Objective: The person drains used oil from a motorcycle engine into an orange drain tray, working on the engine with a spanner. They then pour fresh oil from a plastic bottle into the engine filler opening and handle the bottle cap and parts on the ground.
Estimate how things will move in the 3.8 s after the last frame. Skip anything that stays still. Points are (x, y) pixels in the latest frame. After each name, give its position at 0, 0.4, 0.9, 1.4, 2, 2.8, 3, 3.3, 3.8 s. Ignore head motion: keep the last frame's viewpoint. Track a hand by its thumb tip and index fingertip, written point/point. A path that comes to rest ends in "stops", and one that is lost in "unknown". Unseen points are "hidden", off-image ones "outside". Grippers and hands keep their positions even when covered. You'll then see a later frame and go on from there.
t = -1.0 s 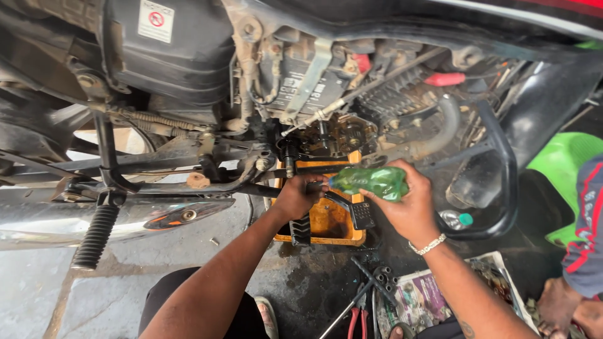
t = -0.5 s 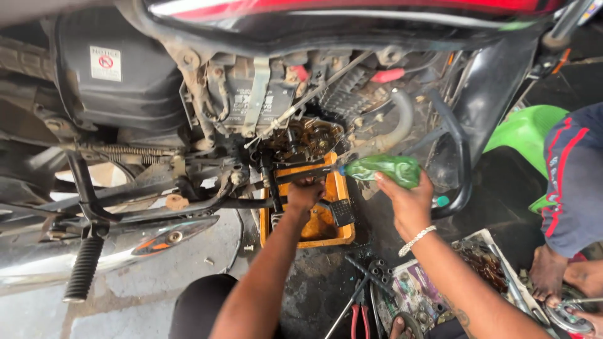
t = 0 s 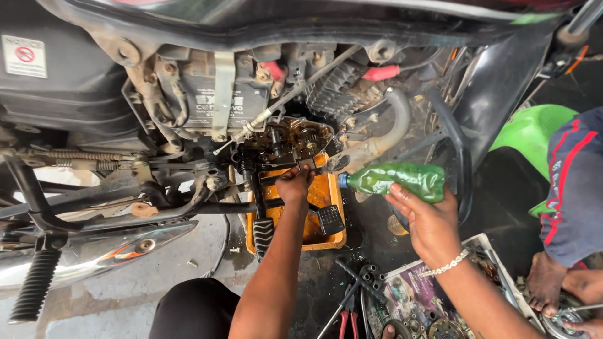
green plastic bottle with blue cap: (396, 181) (399, 178) (397, 178) (396, 179) (396, 181) (393, 188) (394, 189) (391, 192) (403, 249)
left hand: (306, 167)/(303, 169) (304, 167)/(303, 169) (305, 166)/(306, 167) (304, 167)/(306, 168) (305, 166)/(303, 169) (304, 163)/(295, 167) (309, 165)/(295, 168) (309, 164)/(293, 168) (399, 260)/(384, 248)
right hand: (398, 190)/(405, 175) (399, 185)/(408, 172) (399, 186)/(409, 172) (398, 187)/(407, 175) (397, 189)/(408, 176) (389, 198)/(404, 180) (388, 201)/(404, 182) (388, 202)/(405, 186) (409, 249)/(404, 245)

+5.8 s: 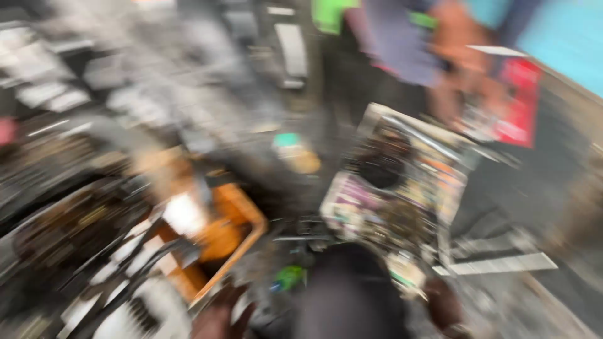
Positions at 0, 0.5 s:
left hand: (250, 306)/(244, 282) (206, 305)/(217, 280)
right hand: (428, 292)/(426, 285) (253, 292)/(256, 277)

